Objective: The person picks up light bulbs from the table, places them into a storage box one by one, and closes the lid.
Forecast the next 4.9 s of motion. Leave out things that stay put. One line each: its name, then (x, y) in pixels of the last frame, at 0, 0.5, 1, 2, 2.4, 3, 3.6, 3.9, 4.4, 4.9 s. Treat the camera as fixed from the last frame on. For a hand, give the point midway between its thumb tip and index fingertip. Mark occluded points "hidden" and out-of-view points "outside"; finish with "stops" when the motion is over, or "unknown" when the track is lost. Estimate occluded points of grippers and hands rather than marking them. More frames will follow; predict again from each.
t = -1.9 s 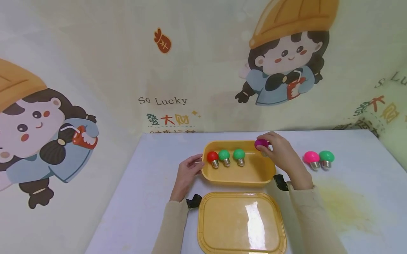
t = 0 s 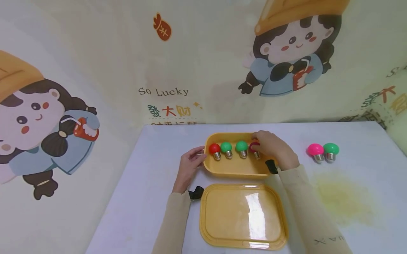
purple light bulb: (255, 148) (261, 150) stops
pink light bulb: (316, 152) (316, 152) (316, 152) (316, 152) (316, 152) (316, 151) (313, 153) (310, 152) (303, 148) (294, 147)
right hand: (252, 146) (258, 144) (273, 144) (301, 147) (311, 145) (314, 150) (314, 151) (311, 152) (303, 149) (292, 145)

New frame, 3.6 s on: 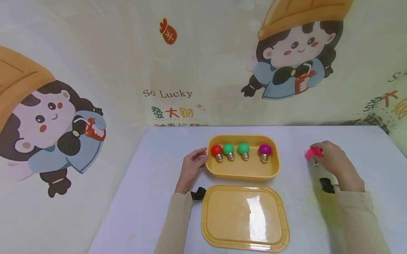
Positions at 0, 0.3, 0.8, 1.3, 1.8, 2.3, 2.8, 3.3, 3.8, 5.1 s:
pink light bulb: (314, 155) (312, 154) (305, 150) (295, 148) (284, 146) (275, 144) (266, 144) (260, 146) (256, 147) (253, 149)
right hand: (316, 154) (313, 154) (304, 151) (294, 148) (284, 146) (274, 145) (264, 144) (257, 146) (254, 146) (251, 148)

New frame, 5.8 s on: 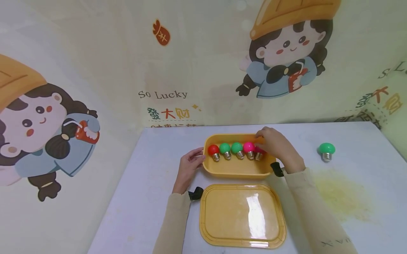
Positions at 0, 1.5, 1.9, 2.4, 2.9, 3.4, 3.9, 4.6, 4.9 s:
green light bulb: (326, 150) (326, 150) (326, 150) (326, 150) (326, 150) (334, 150) (332, 149) (321, 147) (314, 149)
right hand: (257, 143) (298, 144) (310, 146) (321, 147) (329, 148) (333, 150) (329, 148) (319, 148) (312, 149)

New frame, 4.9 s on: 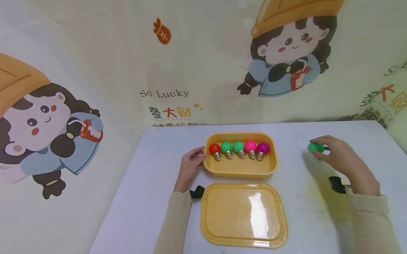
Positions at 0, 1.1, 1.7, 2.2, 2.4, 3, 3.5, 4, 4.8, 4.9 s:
green light bulb: (316, 148) (292, 147) (268, 148) (253, 158) (250, 161) (246, 165) (245, 168) stops
left hand: (206, 152) (206, 151) (206, 152) (206, 152) (205, 152) (205, 152) (204, 152) (203, 152) (198, 170) (199, 173)
right hand: (314, 149) (291, 150) (268, 153) (252, 163) (248, 166) (246, 168) (250, 163) (259, 162) (272, 172) (273, 174)

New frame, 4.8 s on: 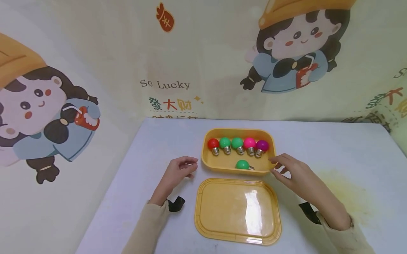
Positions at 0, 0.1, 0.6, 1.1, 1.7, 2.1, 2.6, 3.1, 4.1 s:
yellow box lid: (238, 211) (238, 211) (238, 211) (238, 211) (238, 211) (238, 211) (238, 211) (238, 209) (239, 199)
left hand: (197, 165) (197, 168) (200, 176) (201, 182) (202, 185) (202, 187) (200, 187) (200, 185) (198, 175)
right hand: (272, 170) (273, 172) (276, 182) (270, 188) (268, 191) (268, 189) (268, 189) (270, 186) (275, 173)

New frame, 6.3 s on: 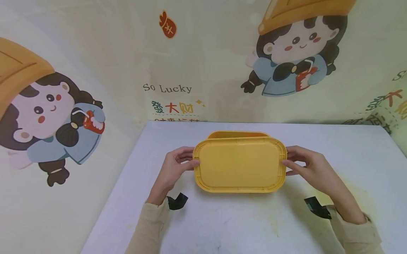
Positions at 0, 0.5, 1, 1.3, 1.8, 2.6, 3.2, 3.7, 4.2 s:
yellow box lid: (240, 165) (240, 160) (241, 154) (241, 154) (242, 151) (240, 156) (240, 153) stops
right hand: (282, 161) (282, 156) (284, 152) (285, 152) (289, 152) (286, 158) (284, 157) (283, 154) (283, 151)

